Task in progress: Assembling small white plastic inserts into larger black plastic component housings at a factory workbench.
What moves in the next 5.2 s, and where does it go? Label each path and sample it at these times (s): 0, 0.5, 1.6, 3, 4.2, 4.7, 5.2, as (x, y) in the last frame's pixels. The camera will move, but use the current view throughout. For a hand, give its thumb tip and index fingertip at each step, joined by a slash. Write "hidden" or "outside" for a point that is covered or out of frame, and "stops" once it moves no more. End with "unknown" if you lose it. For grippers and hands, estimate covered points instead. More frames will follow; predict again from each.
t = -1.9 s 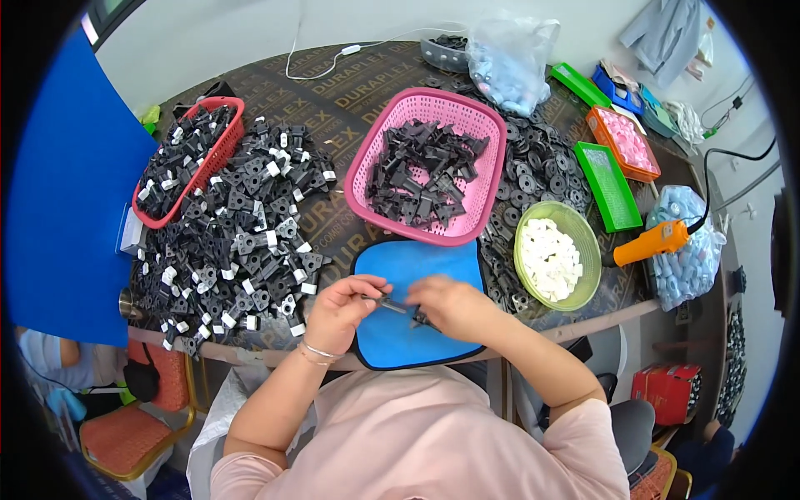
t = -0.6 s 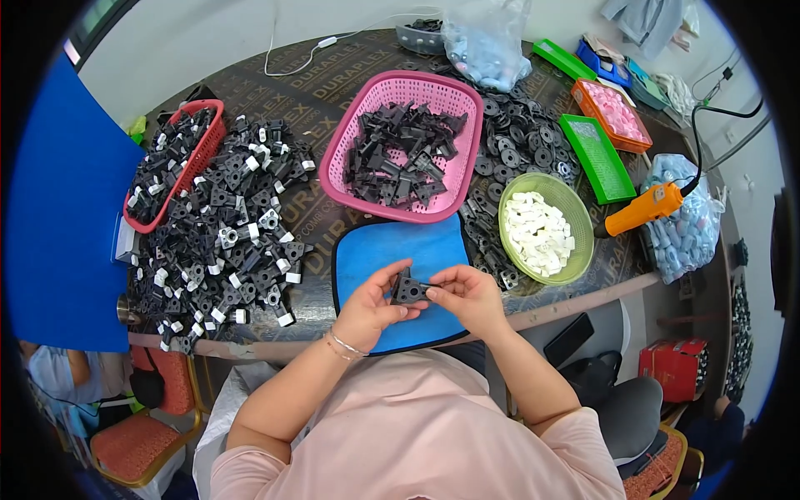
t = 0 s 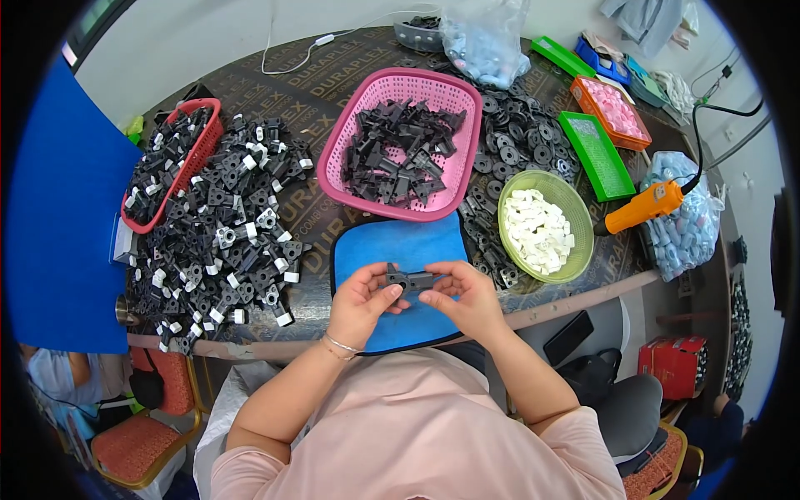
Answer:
black plastic housing: (411, 280) (410, 294) (381, 279) hidden hidden hidden hidden
black triangular cover plate: (410, 282) (409, 298) (380, 281) hidden hidden hidden hidden
black plastic housing: hidden hidden hidden (409, 170) (410, 277) (408, 283) (387, 272)
black triangular cover plate: hidden hidden hidden hidden (408, 284) (407, 287) (381, 275)
left hand: (397, 287)/(396, 266) (402, 305)/(403, 284) (379, 288)/(380, 266) (328, 244)/(316, 195) (376, 262)/(406, 263) (400, 293)/(404, 272) (377, 278)/(379, 260)
right hand: (424, 294)/(429, 271) (428, 302)/(430, 286) (401, 289)/(401, 274) (426, 193)/(421, 165) (429, 283)/(427, 266) (425, 288)/(423, 273) (525, 216)/(530, 207)

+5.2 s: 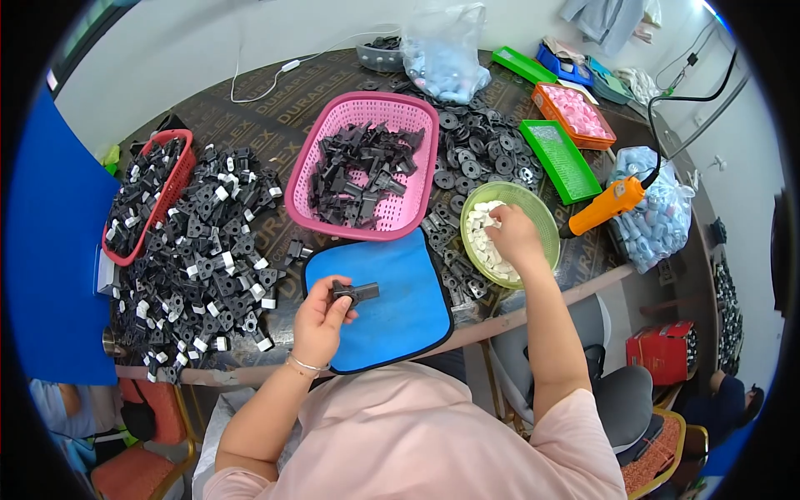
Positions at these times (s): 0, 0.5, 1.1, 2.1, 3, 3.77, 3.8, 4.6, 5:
black plastic housing: (356, 292) (358, 290) (382, 300) hidden hidden hidden hidden hidden hidden
small white plastic insert: hidden (500, 222) (384, 292) hidden hidden hidden hidden hidden hidden
black plastic housing: hidden hidden hidden hidden (382, 338) (386, 294) (385, 294) (374, 302) (363, 292)
black triangular cover plate: hidden hidden hidden hidden hidden (385, 300) (384, 301) (373, 307) (361, 295)
left hand: (347, 299)/(348, 282) (349, 297)/(350, 280) (373, 310)/(378, 294) (235, 262)/(216, 220) (354, 296)/(352, 281) (362, 297)/(366, 281) (360, 297)/(365, 281) (365, 311)/(363, 294) (354, 299)/(351, 282)
right hand: (489, 226)/(493, 217) (494, 231)/(497, 219) (390, 309)/(387, 282) (400, 183)/(399, 173) (433, 239)/(432, 220) (407, 295)/(405, 278) (405, 296)/(403, 279) (394, 309)/(394, 297) (484, 247)/(483, 234)

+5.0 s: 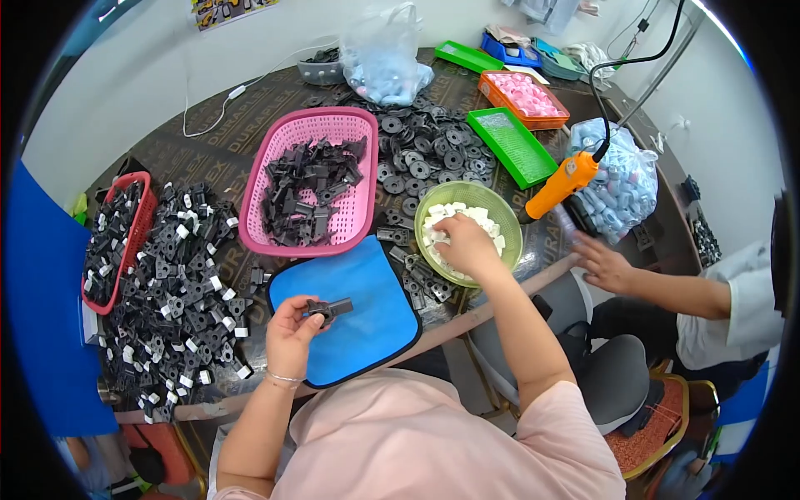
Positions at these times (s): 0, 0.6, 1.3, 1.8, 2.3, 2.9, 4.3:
black plastic housing: (329, 309) (323, 305) (364, 312) (282, 293) (202, 270) hidden hidden
small white plastic insert: hidden (382, 283) hidden hidden (213, 267) hidden hidden
left hand: (319, 317)/(313, 300) (315, 315)/(309, 298) (353, 318)/(357, 301) (379, 322)/(377, 308) (186, 278)/(180, 262) (288, 200)/(279, 189) (313, 247)/(320, 250)
right hand: (442, 245)/(440, 232) (388, 287)/(385, 266) (372, 321)/(364, 292) (378, 316)/(372, 291) (377, 300)/(366, 276) (419, 251)/(419, 235) (351, 285)/(331, 247)

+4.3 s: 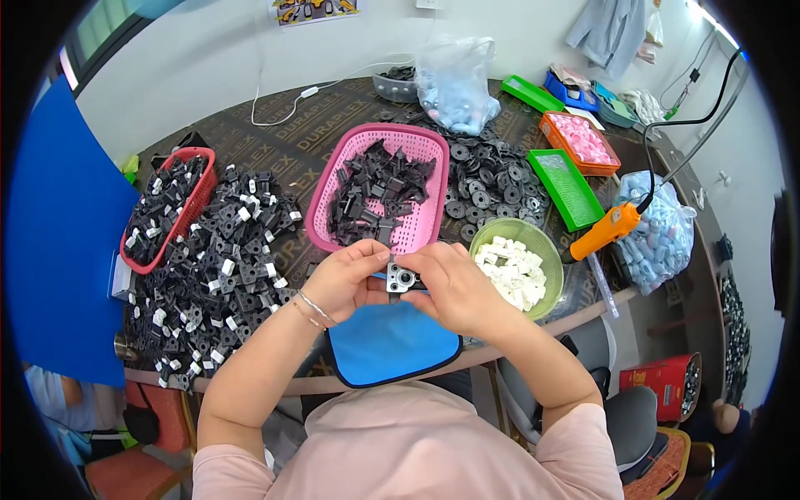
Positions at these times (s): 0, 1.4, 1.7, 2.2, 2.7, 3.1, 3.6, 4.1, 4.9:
black plastic housing: (401, 274) (389, 325) (384, 317) (368, 305) (390, 323) (387, 325) hidden hidden hidden
black triangular cover plate: (400, 280) (384, 327) (378, 320) (364, 308) hidden hidden hidden hidden hidden
small white plastic insert: hidden (496, 246) (496, 247) (461, 274) (421, 306) (389, 329) hidden hidden hidden
left hand: (384, 253)/(390, 257) (377, 328)/(377, 310) (371, 320)/(370, 304) (357, 310)/(354, 292) (380, 327)/(384, 310) (373, 331)/(384, 312) (397, 340)/(402, 330) (266, 284)/(268, 252) (356, 188)/(353, 190)
right hand: (413, 294)/(403, 256) (498, 253)/(502, 241) (497, 251)/(501, 242) (460, 287)/(466, 267) (390, 335)/(390, 308) (393, 337)/(390, 311) (396, 337)/(395, 314) (412, 212)/(408, 207) (452, 227)/(443, 210)

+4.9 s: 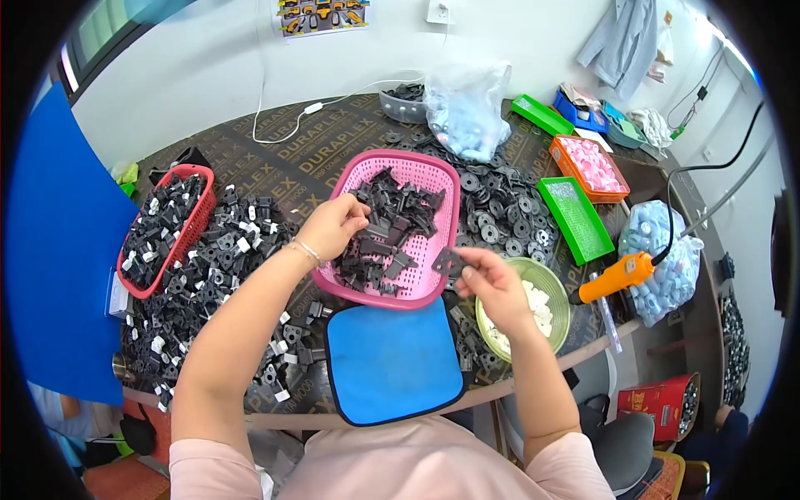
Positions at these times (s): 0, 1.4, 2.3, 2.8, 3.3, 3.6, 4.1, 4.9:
black plastic housing: (371, 229) (388, 379) (358, 361) (366, 363) (362, 366) (351, 358) (348, 353) hidden
black triangular cover plate: (449, 262) (385, 383) (353, 364) (362, 366) (357, 369) (347, 362) (344, 356) hidden
handful of white plastic inserts: hidden hidden hidden hidden (544, 265) (405, 346) (388, 350) hidden
round green basket of white inserts: (524, 309) (524, 309) (543, 287) (539, 288) stops
left hand: (362, 222)/(360, 223) (382, 387)/(383, 372) (350, 367)/(352, 352) (356, 366)/(359, 352) (355, 371)/(357, 357) (342, 363)/(343, 349) (343, 360)/(342, 345) (370, 360)/(375, 351)
right hand: (464, 271)/(455, 252) (427, 374)/(423, 366) (460, 283)/(456, 271) (519, 305)/(524, 272) (542, 275)/(543, 256) (421, 347)/(409, 331) (405, 351)/(395, 334) (383, 360)/(384, 347)

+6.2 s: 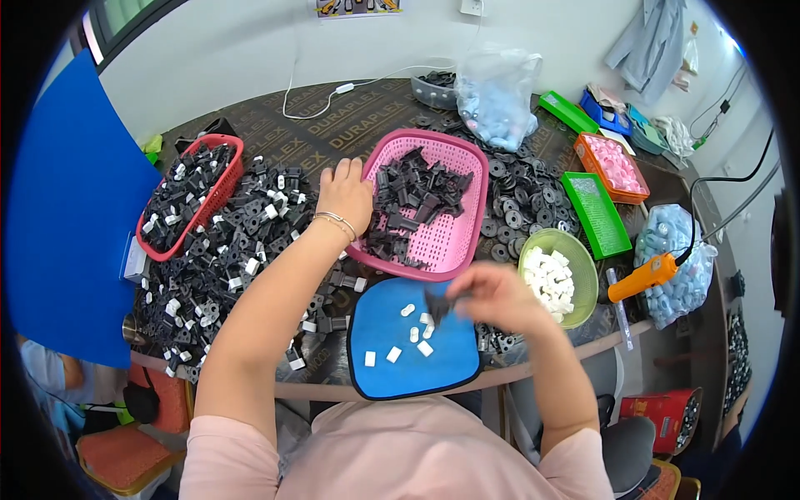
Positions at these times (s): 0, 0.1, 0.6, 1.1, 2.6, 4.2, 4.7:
black plastic housing: (439, 304) (431, 343) (430, 350) (434, 329) (417, 341) (405, 344) (406, 353)
left hand: (366, 212)/(365, 192) (376, 212)/(371, 191) (389, 191)/(391, 179) (428, 287)/(421, 270) (399, 325)/(415, 331) (392, 355)/(392, 331) (402, 367)/(402, 346)
right hand: (455, 308)/(448, 287) (448, 347)/(439, 332) (440, 359)/(432, 341) (442, 345)/(443, 322) (432, 344)/(434, 332) (422, 354)/(430, 341) (426, 360)/(426, 348)

